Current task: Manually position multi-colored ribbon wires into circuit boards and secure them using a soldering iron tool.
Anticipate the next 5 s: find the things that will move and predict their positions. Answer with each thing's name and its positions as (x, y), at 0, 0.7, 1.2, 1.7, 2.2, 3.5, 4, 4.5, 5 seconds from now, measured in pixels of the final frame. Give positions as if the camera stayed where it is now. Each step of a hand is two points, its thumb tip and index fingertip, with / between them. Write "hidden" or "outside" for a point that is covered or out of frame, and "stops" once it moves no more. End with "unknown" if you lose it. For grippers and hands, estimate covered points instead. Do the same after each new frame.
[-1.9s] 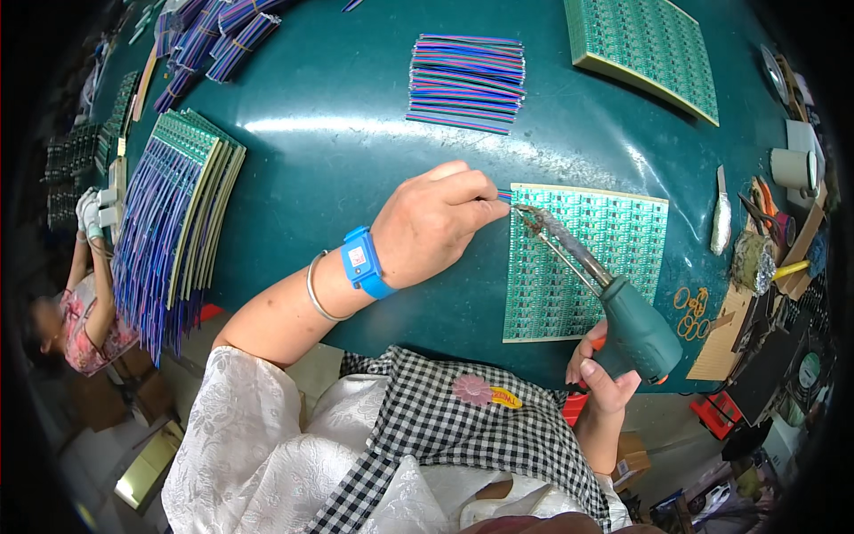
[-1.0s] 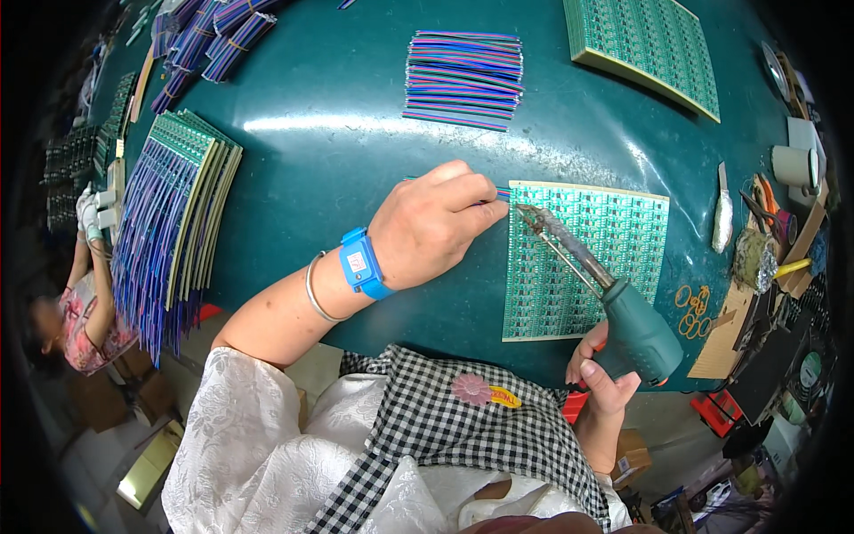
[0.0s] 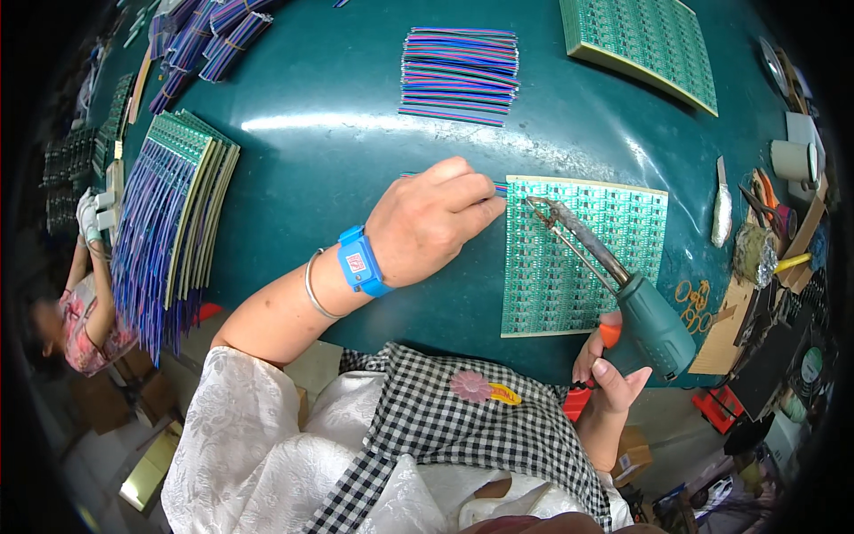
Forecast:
green soldering gun: (643, 307) (643, 305) (751, 373) (763, 373) (721, 360) (634, 314) (622, 315) (631, 317) (625, 321)
multi-colored ribbon wire: (499, 194) (501, 195) (526, 200) (495, 202) stops
multi-colored ribbon wire: hidden hidden hidden hidden (497, 143) (500, 204) stops
left hand: (467, 215)/(497, 203) (469, 217)/(497, 203) (459, 209)/(496, 200) (448, 139)/(455, 121) (484, 143)/(488, 126) (466, 229)/(494, 214) stops
right hand: (596, 363)/(608, 311) (594, 362)/(606, 311) (701, 397)/(724, 353) (726, 384)/(740, 356) (661, 407)/(693, 350) (588, 367)/(598, 330) (575, 371)/(590, 330) (587, 368)/(596, 340) (576, 372)/(590, 339)

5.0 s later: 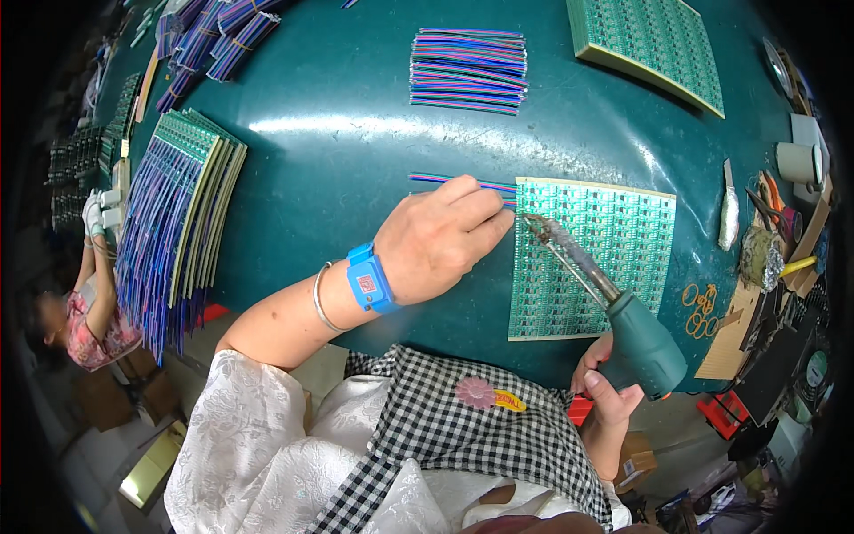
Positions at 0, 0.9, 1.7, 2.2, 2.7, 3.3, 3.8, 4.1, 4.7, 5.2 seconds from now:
green soldering gun: (632, 324) (633, 325) (670, 324) (669, 332) (636, 341) (626, 328) stops
multi-colored ribbon wire: hidden hidden hidden (495, 142) (505, 222) stops
left hand: (479, 234)/(505, 217) (482, 240)/(506, 217) (479, 215)/(495, 195) (488, 132)/(481, 122) (473, 239)/(505, 227) (470, 241)/(502, 227) stops
right hand: (583, 375)/(597, 343) (585, 378)/(599, 344) (618, 375)/(635, 318) (615, 382)/(634, 327) (588, 392)/(604, 337) (577, 380)/(591, 341) (587, 382)/(600, 344) (578, 382)/(592, 347) (585, 385)/(599, 346) (584, 382)/(595, 355)

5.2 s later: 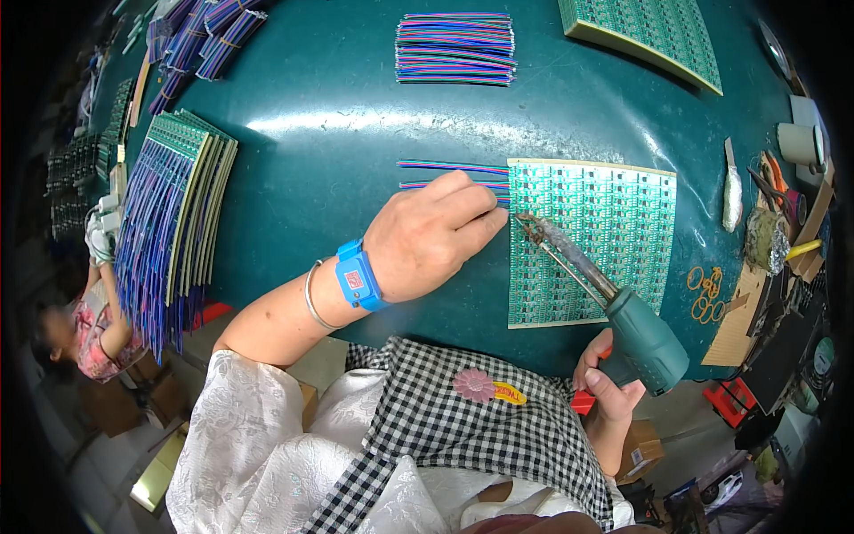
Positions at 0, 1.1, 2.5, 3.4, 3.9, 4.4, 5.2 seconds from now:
green soldering gun: (632, 319) (670, 319) (631, 332) (637, 328) (634, 328) (624, 330) (639, 336)
multi-colored ribbon wire: hidden (493, 83) (500, 218) stops
left hand: (467, 232)/(500, 214) (481, 103)/(481, 86) (472, 240)/(501, 228) (467, 239)/(498, 226) (469, 243)/(497, 227) stops
right hand: (588, 370)/(598, 342) (615, 372)/(633, 314) (581, 387)/(597, 331) (587, 379)/(601, 339) (586, 378)/(599, 346) (581, 379)/(594, 349) (585, 387)/(599, 349)

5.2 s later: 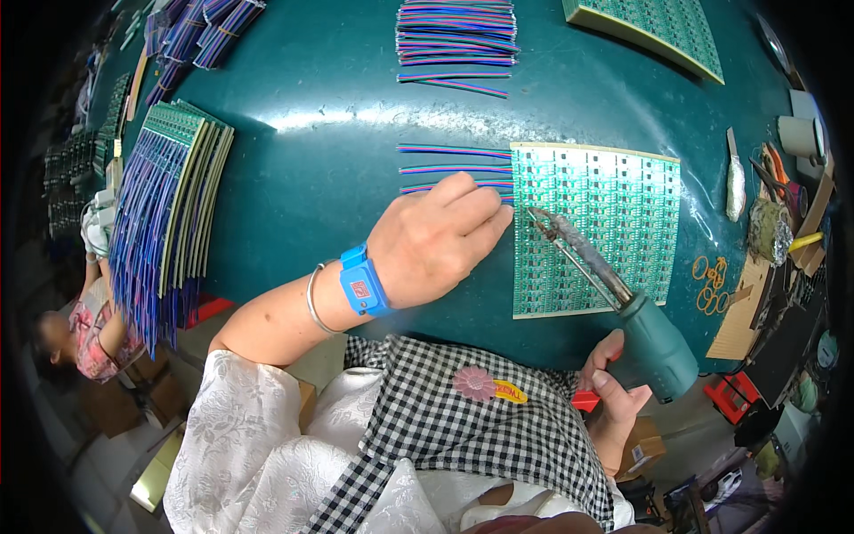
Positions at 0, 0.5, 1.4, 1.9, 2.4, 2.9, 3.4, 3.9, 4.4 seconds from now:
green soldering gun: (646, 327) (640, 325) (692, 312) (700, 306) (648, 341) (627, 339) (617, 336) (635, 342) (642, 337)
multi-colored ribbon wire: (463, 87) (463, 87) (463, 87) (510, 102) (519, 218) (501, 216) stops
left hand: (469, 235)/(507, 211) (476, 236)/(499, 209) (456, 139)/(473, 122) (485, 119)/(500, 90) (493, 229)/(521, 220) (476, 237)/(504, 225) (472, 240)/(504, 226) stops
right hand: (591, 380)/(605, 340) (588, 374)/(604, 333) (633, 359)/(652, 298) (654, 357)/(662, 299) (597, 388)/(616, 331) (577, 384)/(590, 338) (571, 377)/(578, 368) (581, 388)/(597, 342) (587, 385)/(605, 337)

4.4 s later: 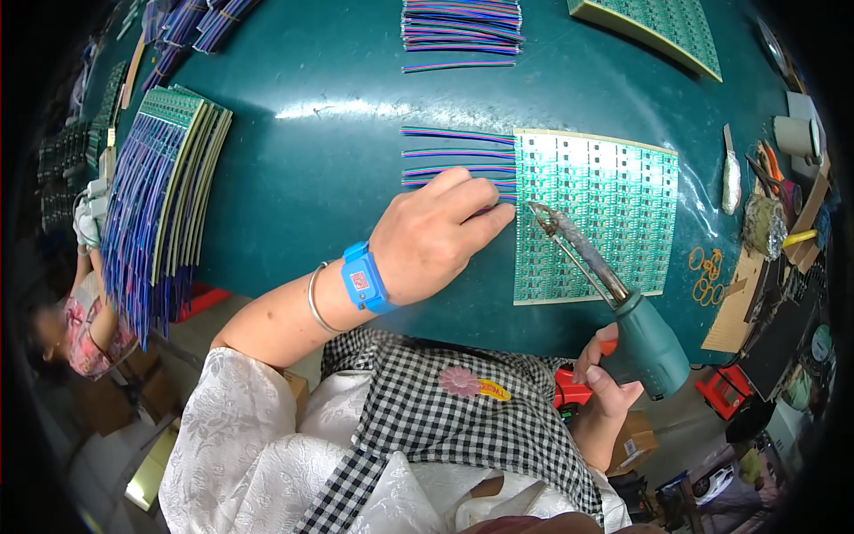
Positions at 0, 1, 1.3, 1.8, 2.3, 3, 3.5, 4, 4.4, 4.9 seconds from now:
green soldering gun: (640, 326) (633, 333) (623, 333) (649, 326) (672, 325) (637, 347) (626, 337) (611, 336) (629, 338) (624, 339)
multi-colored ribbon wire: (459, 64) (459, 64) (459, 64) (459, 64) (503, 66) (509, 218) (507, 211) stops
left hand: (472, 231)/(506, 212) (472, 231)/(506, 212) (475, 230)/(508, 212) (478, 231)/(510, 210) (487, 78)/(484, 65) (479, 238)/(506, 227) stops
right hand: (587, 373)/(604, 325) (581, 375)/(598, 347) (577, 376)/(586, 359) (595, 375)/(615, 317) (616, 369)/(637, 315) (585, 393)/(605, 337) (574, 381)/(593, 333) (566, 379)/(575, 367) (576, 381)/(596, 341) (574, 378)/(585, 360)

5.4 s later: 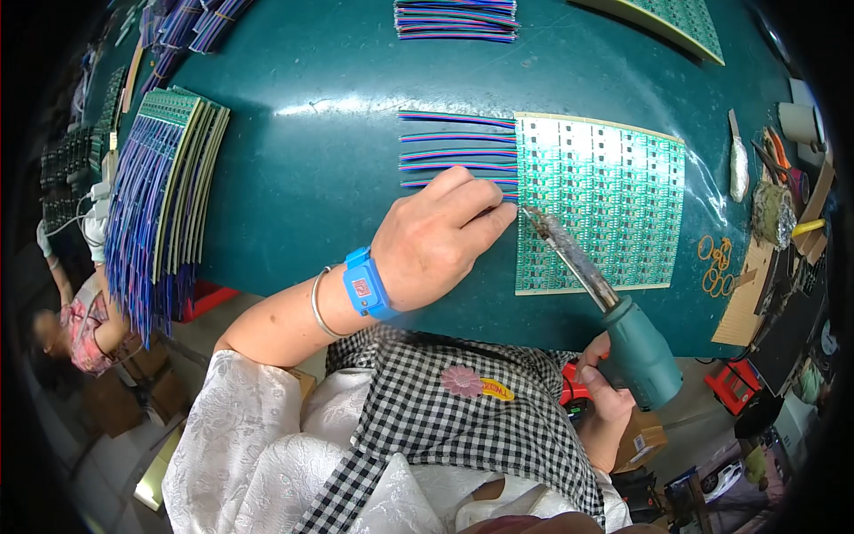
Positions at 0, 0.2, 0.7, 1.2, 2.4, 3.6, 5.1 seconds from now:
green soldering gun: (631, 331) (642, 333) (635, 334) (629, 328) (638, 332) (759, 364) (717, 280)
multi-colored ribbon wire: (510, 199) (509, 200) (511, 201) (511, 200) hidden (476, 205) (442, 186)
right hand: (580, 373)/(596, 344) (586, 375)/(603, 340) (583, 372)/(600, 351) (580, 372)/(598, 333) (586, 375)/(605, 346) (706, 387)/(736, 338) (657, 320)/(682, 268)

